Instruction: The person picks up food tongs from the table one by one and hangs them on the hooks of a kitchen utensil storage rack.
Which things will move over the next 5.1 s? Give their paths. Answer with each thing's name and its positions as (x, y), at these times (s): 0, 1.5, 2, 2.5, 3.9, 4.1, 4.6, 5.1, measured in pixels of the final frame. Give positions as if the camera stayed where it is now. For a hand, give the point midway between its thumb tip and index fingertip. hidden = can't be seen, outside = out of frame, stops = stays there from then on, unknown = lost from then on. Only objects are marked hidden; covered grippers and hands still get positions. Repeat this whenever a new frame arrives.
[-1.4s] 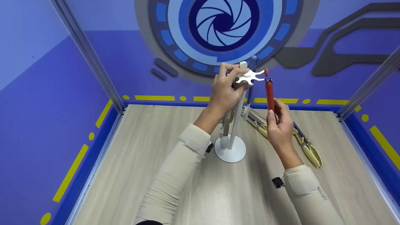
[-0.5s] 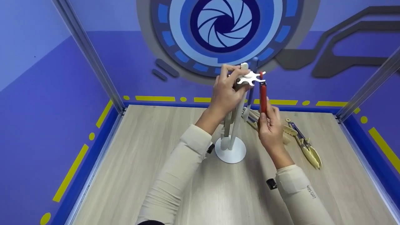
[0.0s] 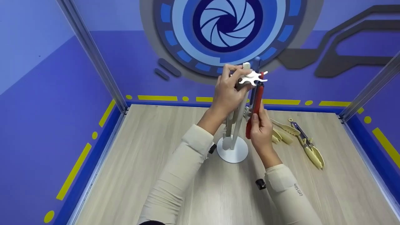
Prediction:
yellow and steel tongs: (274, 134) (274, 134) (274, 134) (274, 134) (263, 125) stops
right hand: (258, 109) (256, 109) (258, 114) (266, 111) (264, 127) (263, 128) stops

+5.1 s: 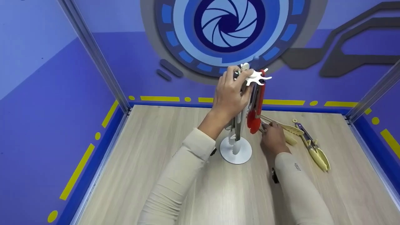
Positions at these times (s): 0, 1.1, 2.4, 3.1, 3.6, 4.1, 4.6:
yellow and steel tongs: (262, 128) (255, 140) (254, 137) (255, 137) (261, 139) (268, 127) (276, 112)
right hand: (265, 132) (263, 147) (263, 147) (263, 147) (266, 147) (273, 138) (279, 125)

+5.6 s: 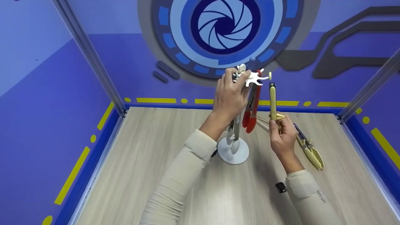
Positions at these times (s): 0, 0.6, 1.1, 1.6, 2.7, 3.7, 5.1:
yellow and steel tongs: (273, 108) (273, 109) (272, 109) (268, 110) (258, 109) (255, 109) (255, 107)
right hand: (273, 122) (272, 122) (272, 122) (268, 123) (257, 121) (251, 121) (256, 126)

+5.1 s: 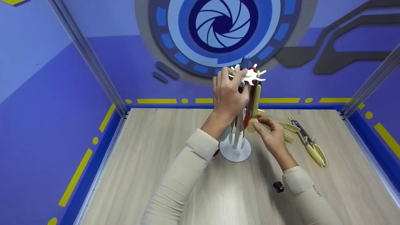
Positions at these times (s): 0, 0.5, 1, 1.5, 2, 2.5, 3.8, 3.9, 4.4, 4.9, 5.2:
yellow and steel tongs: (309, 141) (309, 141) (307, 137) (305, 138) (307, 138) (308, 138) (301, 120) (298, 119) (286, 118) (283, 118) (281, 118)
right hand: (257, 124) (282, 123) (307, 137) (305, 143) (307, 144) (308, 143) (302, 132) (298, 130) (287, 129) (283, 131) (281, 131)

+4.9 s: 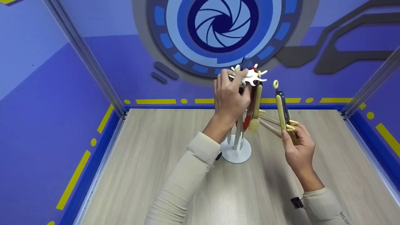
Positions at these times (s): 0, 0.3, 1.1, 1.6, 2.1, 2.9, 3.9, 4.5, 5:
yellow and steel tongs: (284, 119) (282, 119) (276, 117) (269, 115) (265, 114) (261, 112) (258, 109) stops
right hand: (285, 132) (282, 132) (277, 130) (268, 128) (262, 127) (259, 124) (254, 122) (256, 125) (272, 123)

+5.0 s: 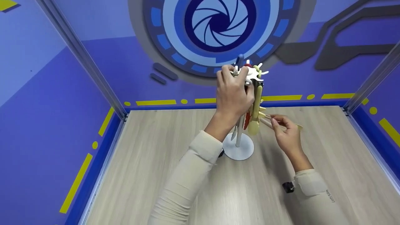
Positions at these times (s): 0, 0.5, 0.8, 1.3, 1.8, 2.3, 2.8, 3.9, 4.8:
beige plastic tongs: (271, 121) (271, 121) (273, 122) (273, 123) (274, 127) (273, 130) (274, 132) (278, 122) (279, 111)
right hand: (273, 122) (275, 125) (275, 125) (272, 126) (273, 129) (269, 133) (270, 136) (284, 131) (280, 121)

